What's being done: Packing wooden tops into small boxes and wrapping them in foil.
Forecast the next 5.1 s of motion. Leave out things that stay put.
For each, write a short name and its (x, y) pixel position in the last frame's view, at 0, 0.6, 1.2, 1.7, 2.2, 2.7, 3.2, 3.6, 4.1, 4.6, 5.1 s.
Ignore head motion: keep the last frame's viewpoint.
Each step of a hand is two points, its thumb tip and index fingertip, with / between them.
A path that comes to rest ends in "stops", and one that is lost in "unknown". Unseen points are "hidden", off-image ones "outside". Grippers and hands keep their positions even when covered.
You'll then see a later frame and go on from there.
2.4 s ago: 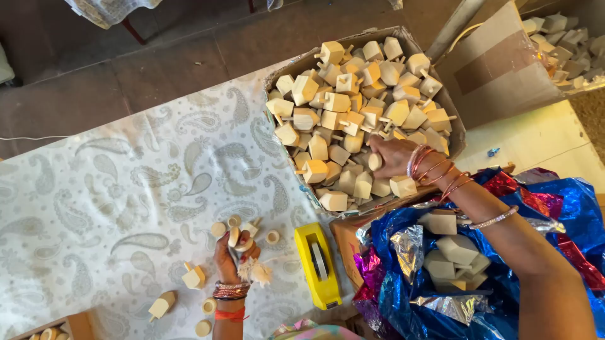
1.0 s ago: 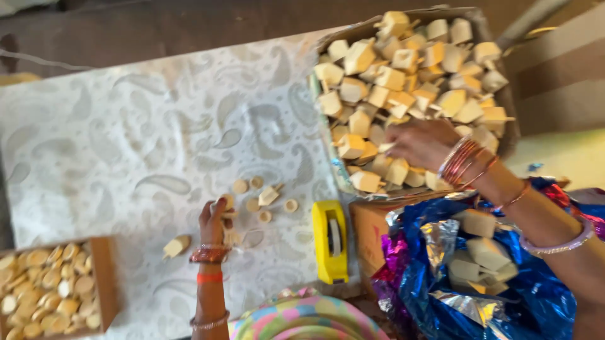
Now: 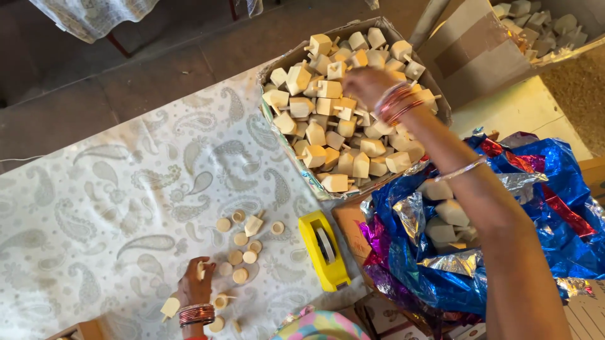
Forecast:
handful of wooden discs: hidden hidden hidden hidden (421, 42) (367, 92) (380, 88) (388, 86) (425, 76) (465, 66) hidden
left hand: (211, 265)/(205, 260) (288, 257)/(276, 264) (286, 254)/(278, 264) stops
right hand: (344, 86)/(348, 92) (362, 126)/(379, 127) (358, 95)/(356, 84) (363, 95)/(357, 81) (418, 38)/(410, 42) (364, 90)/(365, 87) (410, 95)/(396, 80) (394, 94)/(384, 74) (405, 102)/(403, 101) (465, 44)/(453, 55) (417, 86)/(401, 70)

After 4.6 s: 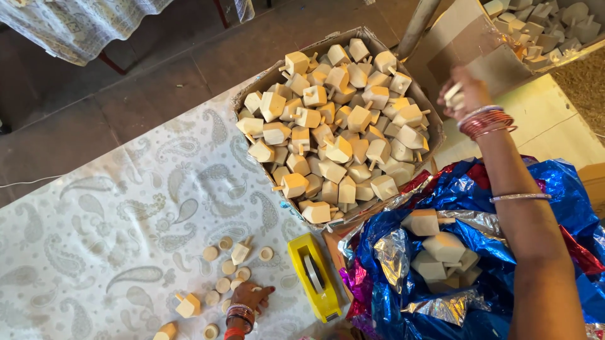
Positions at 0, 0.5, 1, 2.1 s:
handful of wooden discs: (454, 95) hidden hidden (300, 168)
right hand: (453, 72)/(440, 82) (401, 119)/(383, 101) (335, 126)/(322, 121) (298, 188)/(292, 173)

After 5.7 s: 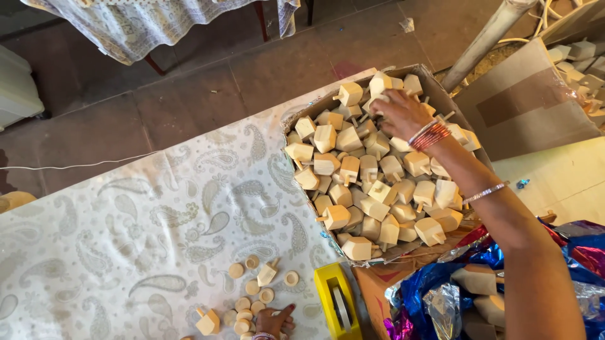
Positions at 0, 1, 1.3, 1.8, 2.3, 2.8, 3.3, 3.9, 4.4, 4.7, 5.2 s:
handful of wooden discs: hidden hidden hidden hidden (371, 121) (368, 125) (365, 130) (345, 118) (342, 144) (313, 186) (263, 257)
right hand: (380, 119)/(377, 103) (380, 154)/(379, 126) (347, 196)/(334, 169) (364, 161)/(373, 148) (373, 123)/(367, 111) (344, 167)/(343, 156) (365, 105)/(353, 117) (342, 131)/(347, 124) (332, 149)/(330, 140) (336, 154)/(325, 147) (272, 257)/(273, 249)

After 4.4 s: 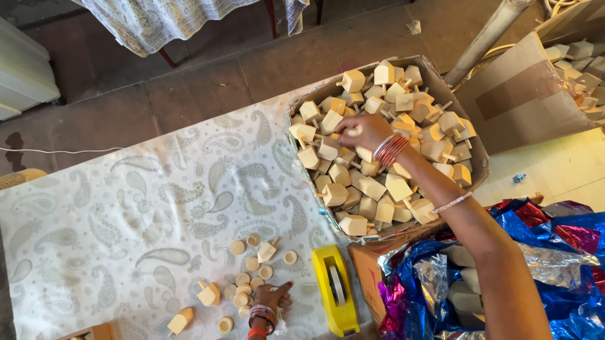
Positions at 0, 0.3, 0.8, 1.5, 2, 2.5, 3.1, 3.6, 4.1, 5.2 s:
handful of wooden discs: (353, 130) (322, 169) (271, 235) (227, 286) stops
handful of wooden discs: hidden hidden hidden hidden hidden hidden (370, 127) (384, 121) (401, 115) hidden
right hand: (342, 135)/(340, 127) (345, 142)/(335, 135) (279, 235)/(281, 228) (344, 167)/(347, 155) (383, 162)/(360, 158) (387, 130)/(367, 111) (369, 139)/(368, 126) (361, 150)/(358, 147) (393, 111)/(388, 107) (350, 176)/(328, 168)

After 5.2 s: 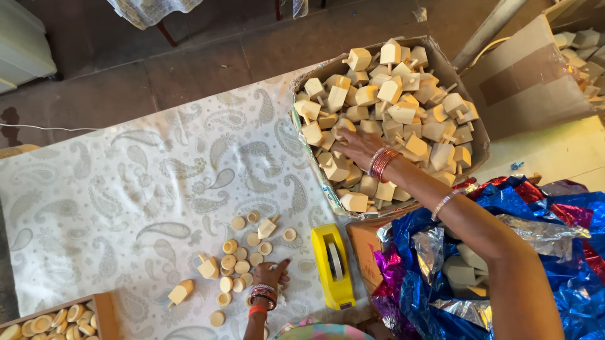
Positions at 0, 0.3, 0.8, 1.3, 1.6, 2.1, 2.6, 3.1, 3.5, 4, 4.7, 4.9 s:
handful of wooden discs: hidden hidden hidden (367, 95) (309, 171) (230, 276) stops
right hand: (355, 153)/(333, 145) (395, 127)/(385, 123) (348, 137)/(348, 134) (368, 107)/(370, 102) (275, 236)/(282, 227) (276, 211)/(271, 204) (354, 161)/(342, 140) (351, 154)/(344, 136) (360, 136)/(351, 116) (363, 179)/(350, 162) (353, 172)/(348, 160) (363, 175)/(344, 153)

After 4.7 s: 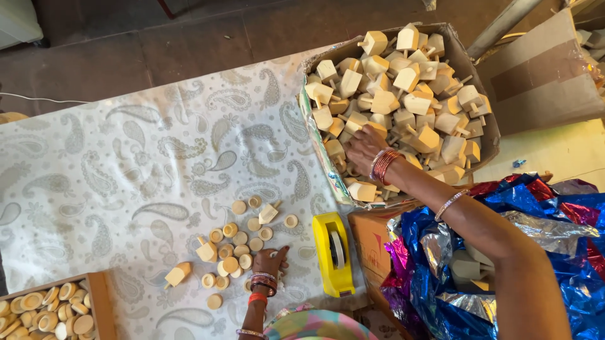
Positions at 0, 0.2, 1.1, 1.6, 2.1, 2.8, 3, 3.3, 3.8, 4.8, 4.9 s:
handful of wooden discs: hidden hidden hidden (345, 162) (338, 165) (256, 200) (216, 236) (217, 254) stops
right hand: (357, 164)/(352, 151) (366, 166)/(349, 144) (363, 171)/(359, 160) (349, 177)/(355, 162) (343, 178)/(341, 159) (274, 220)/(263, 208) (239, 253)/(226, 245) (258, 206)/(255, 208) (346, 173)/(348, 170) (354, 144)/(353, 144) (365, 154)/(361, 144)

